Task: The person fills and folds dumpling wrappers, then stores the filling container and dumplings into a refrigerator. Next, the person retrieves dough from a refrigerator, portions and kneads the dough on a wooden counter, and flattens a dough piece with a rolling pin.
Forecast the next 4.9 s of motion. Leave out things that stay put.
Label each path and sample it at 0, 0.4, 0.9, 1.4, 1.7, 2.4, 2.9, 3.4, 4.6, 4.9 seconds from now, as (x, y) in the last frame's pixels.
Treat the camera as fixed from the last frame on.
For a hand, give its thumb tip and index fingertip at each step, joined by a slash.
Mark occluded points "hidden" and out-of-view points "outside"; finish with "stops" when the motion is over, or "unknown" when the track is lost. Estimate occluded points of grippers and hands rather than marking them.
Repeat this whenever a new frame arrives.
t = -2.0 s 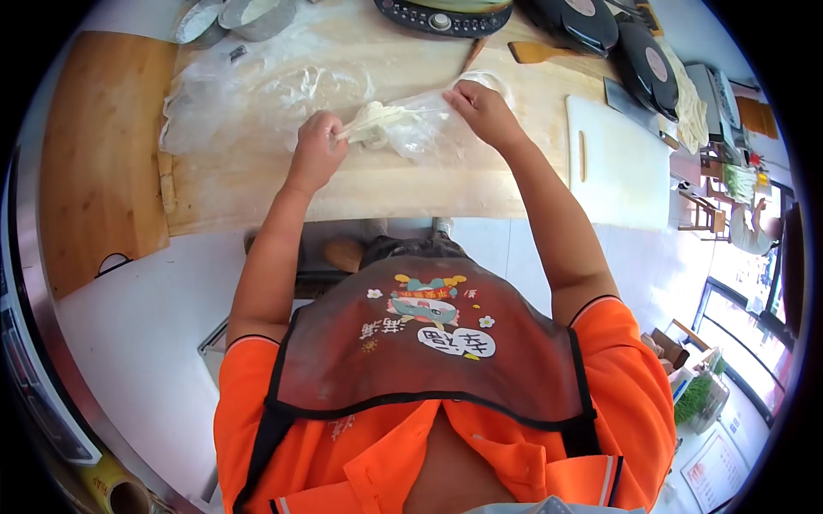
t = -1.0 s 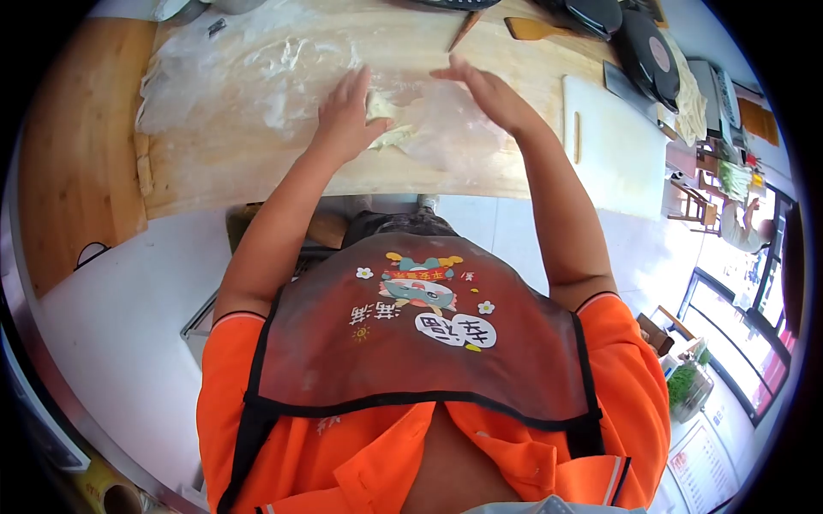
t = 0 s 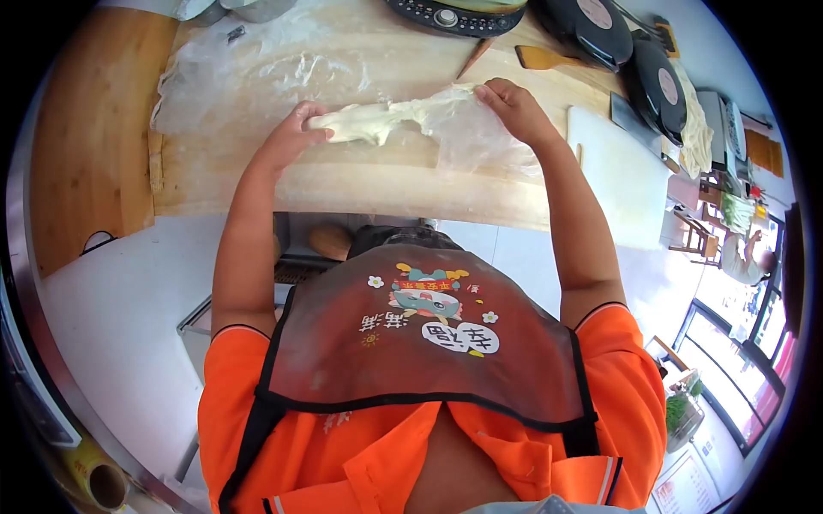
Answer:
clear plastic bag: (473, 132) (481, 133) (620, 98) (415, 99) (309, 106) (193, 162) (177, 154) (177, 163) (184, 151) (184, 151)
large dough lump: (373, 121) (407, 114) (371, 127) (371, 127) (371, 127) (371, 127) (371, 127) (312, 45) (295, 75) (315, 117)
left hand: (330, 130)/(326, 114) (402, 121)/(411, 102) (385, 87)/(371, 63) (355, 76)/(366, 66) (279, 99)/(277, 90) (166, 175)/(175, 157) (153, 167)/(150, 158) (140, 150)/(143, 144) (219, 108)/(219, 85) (322, 100)/(323, 83)
right hand: (477, 92)/(478, 97) (484, 92)/(487, 99) (640, 66)/(621, 63) (487, 160)/(463, 134) (340, 93)/(341, 81) (212, 192)/(193, 161) (260, 137)/(251, 118) (307, 58)/(316, 47) (303, 84)/(313, 63) (321, 129)/(317, 103)

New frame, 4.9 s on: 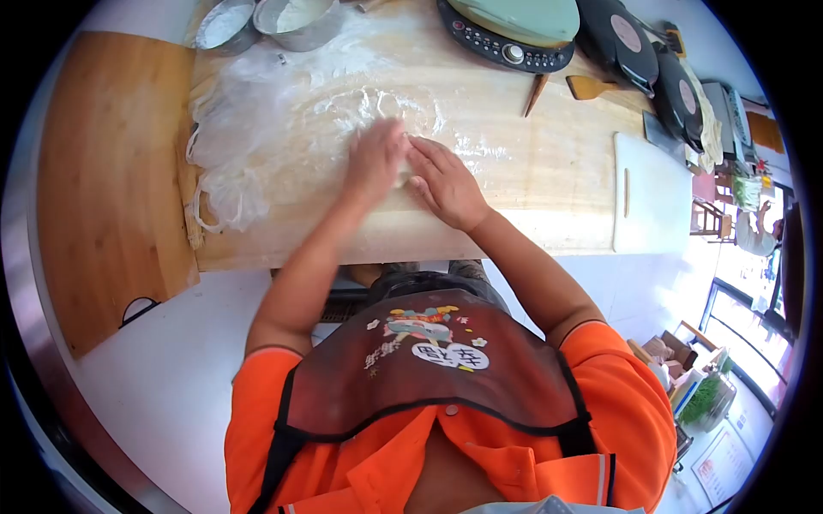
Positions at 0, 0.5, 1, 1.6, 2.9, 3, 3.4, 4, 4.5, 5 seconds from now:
large dough lump: (404, 164) (400, 149) (409, 131) (433, 138) (444, 135) (435, 163) (434, 137) (410, 97) (417, 139) (402, 101)
left hand: (404, 144)/(397, 124) (393, 125)/(391, 104) (404, 96)/(394, 68) (415, 103)/(400, 75) (443, 145)/(437, 110) (443, 194)/(445, 154) (600, 220)/(611, 166) (410, 76)/(390, 54) (424, 165)/(418, 123) (424, 115)/(422, 94)
right hand: (415, 179)/(410, 151) (389, 119)/(395, 94) (398, 96)/(421, 64) (441, 104)/(462, 78) (575, 163)/(576, 147) (566, 165)/(567, 142) (592, 150)/(545, 122) (563, 137)/(532, 115) (532, 147)/(517, 131) (425, 109)/(428, 86)

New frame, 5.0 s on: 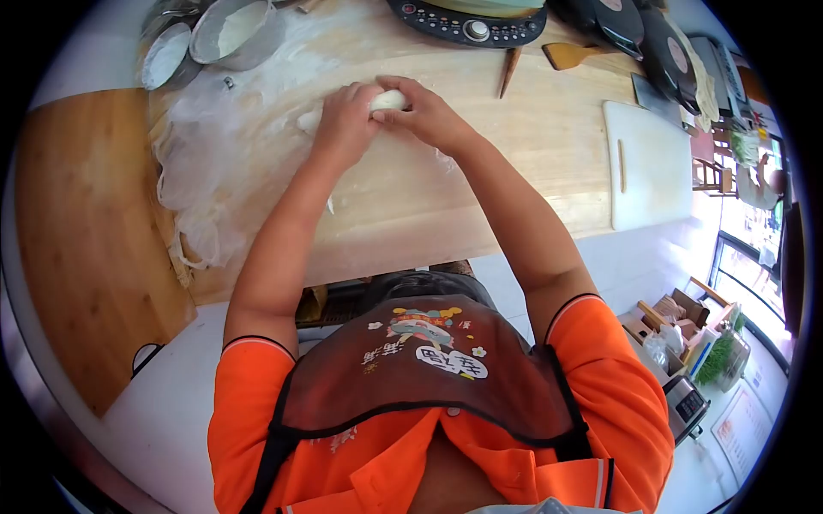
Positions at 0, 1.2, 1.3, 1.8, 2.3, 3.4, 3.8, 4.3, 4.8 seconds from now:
large dough lump: (354, 111) (334, 120) (325, 124) (321, 130) (279, 139) stops
dough piece: hidden (441, 95) (441, 95) (441, 95) (441, 95) (441, 95) (435, 167) (426, 165) (421, 160)
small dough ball: hidden hidden hidden (359, 120) (409, 174) (389, 161) (348, 140) stops
left hand: (385, 117)/(378, 94) (355, 136)/(342, 110) (353, 136)/(338, 111) (345, 126)/(335, 119) (342, 150)/(353, 123) (386, 152)/(360, 128) (374, 157)/(375, 116) (369, 163)/(392, 127) (375, 163)/(392, 129)
right hand: (383, 111)/(384, 84) (359, 125)/(358, 88) (343, 138)/(341, 105) (348, 129)/(346, 112) (398, 169)/(396, 143) (389, 129)/(373, 108) (437, 168)/(434, 161) (413, 156)/(408, 119) (395, 114)/(393, 83)

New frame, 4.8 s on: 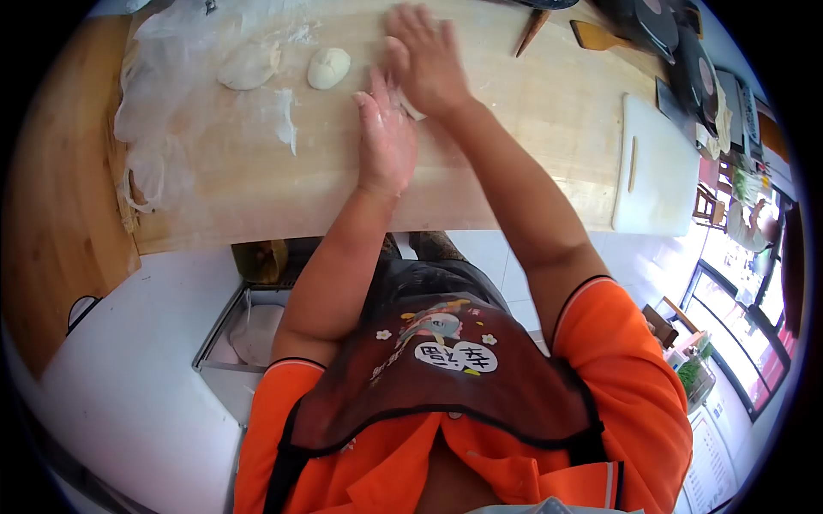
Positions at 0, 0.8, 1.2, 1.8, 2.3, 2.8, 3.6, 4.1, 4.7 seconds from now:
large dough lump: (249, 66) (249, 66) (249, 66) (249, 66) (249, 66) (241, 72) (202, 66) stops
dough piece: (411, 105) (415, 60) (448, 56) (455, 59) (418, 85) (417, 94) (417, 94) (414, 142) (422, 123)
small dough ball: (328, 68) (292, 13) stops
tapered wooden rolling pin: (532, 28) (532, 28) (532, 28) (532, 28) (532, 28) (569, 57) (563, 129) (538, 126) (447, 115)
left hand: (354, 93)/(383, 65) (339, 17)/outside outside outside (431, 106)/(435, 73) (280, 78)/(277, 36) (390, 97)/(393, 52) (446, 190)/(457, 139) (371, 68)/(351, 32)
right hand: (390, 46)/(395, 15) (420, 72)/(424, 44) (447, 52)/(452, 39) (460, 57)/(462, 45) (500, 61)/(520, 38) (559, 93)/(567, 90) (566, 223)/(570, 215) (566, 222)/(574, 211) (515, 109)/(535, 79)

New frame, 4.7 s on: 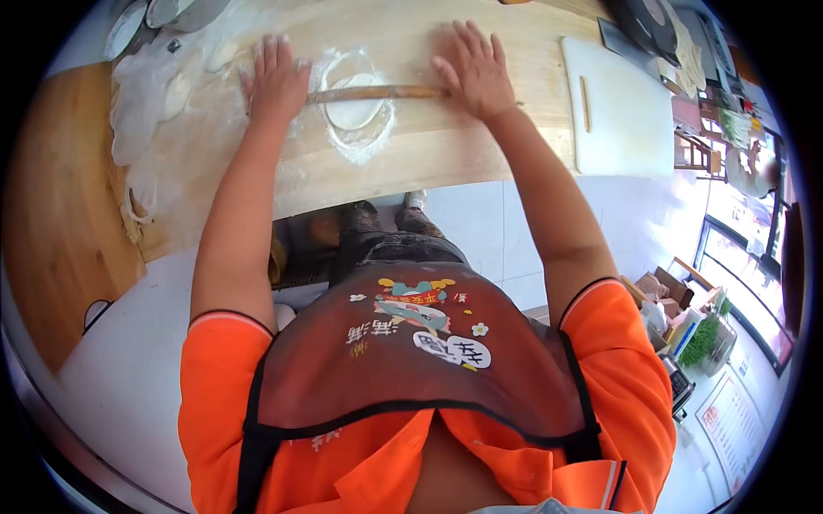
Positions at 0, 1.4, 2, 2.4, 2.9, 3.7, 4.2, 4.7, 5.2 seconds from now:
dough piece: (355, 103) (355, 103) (363, 105) (374, 78) stops
tapered wooden rolling pin: (379, 93) (379, 104) (469, 77) (407, 122) (371, 109) (395, 59) (398, 54) (399, 44) (409, 86)
left hand: (308, 69)/(287, 44) (294, 61)/(289, 28) (387, 140)/(387, 92) (322, 94)/(305, 58) (346, 67)/(327, 30) (339, 17)/outside (337, 11)/outside (323, 8)/outside (450, 69)/(448, 23)
right hand: (436, 72)/(450, 41) (415, 124)/(425, 92) (505, 139)/(512, 135) (457, 156)/(461, 147) (429, 114)/(453, 78) (456, 52)/(468, 19) (466, 49)/(482, 21) (463, 30)/(480, 2) (618, 31)/(617, 23)

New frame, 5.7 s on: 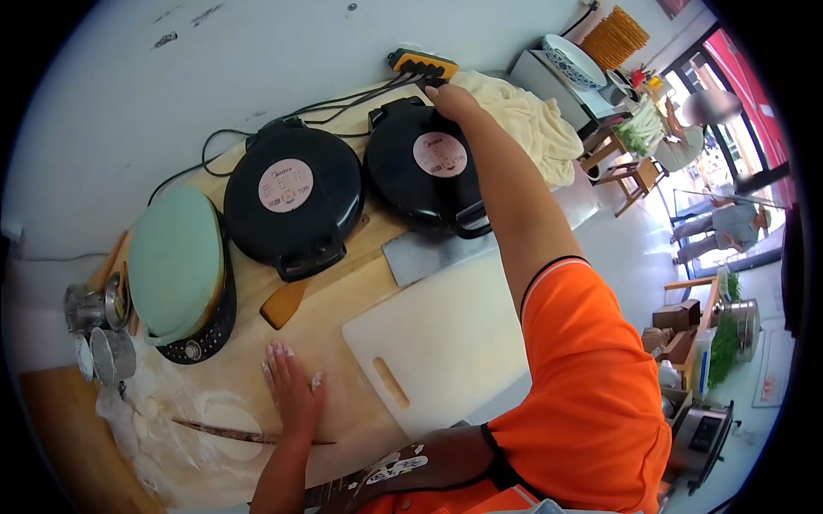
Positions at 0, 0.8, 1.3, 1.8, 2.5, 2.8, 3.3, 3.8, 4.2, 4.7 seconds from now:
tapered wooden rolling pin: (251, 436) (251, 436) (251, 436) (251, 436) (251, 436) (251, 436) (251, 436) (251, 436) (251, 436) (273, 412)
left hand: (317, 377)/(286, 350) (317, 378)/(286, 348) (317, 377)/(287, 346) (317, 376)/(287, 346) (315, 376)/(287, 346) (315, 377)/(287, 350) (288, 365)/(271, 340) (229, 464)/(200, 449) (237, 468)/(209, 453) (223, 442)/(202, 422)
right hand: (425, 89)/(440, 99) (397, 94)/(414, 97) (400, 95)/(417, 100) (401, 92)/(416, 97) (407, 91)/(426, 98) (414, 81)/(422, 83) (361, 455)/(365, 441) (340, 493)/(343, 475) (269, 469)/(258, 450) (322, 466)/(325, 457)

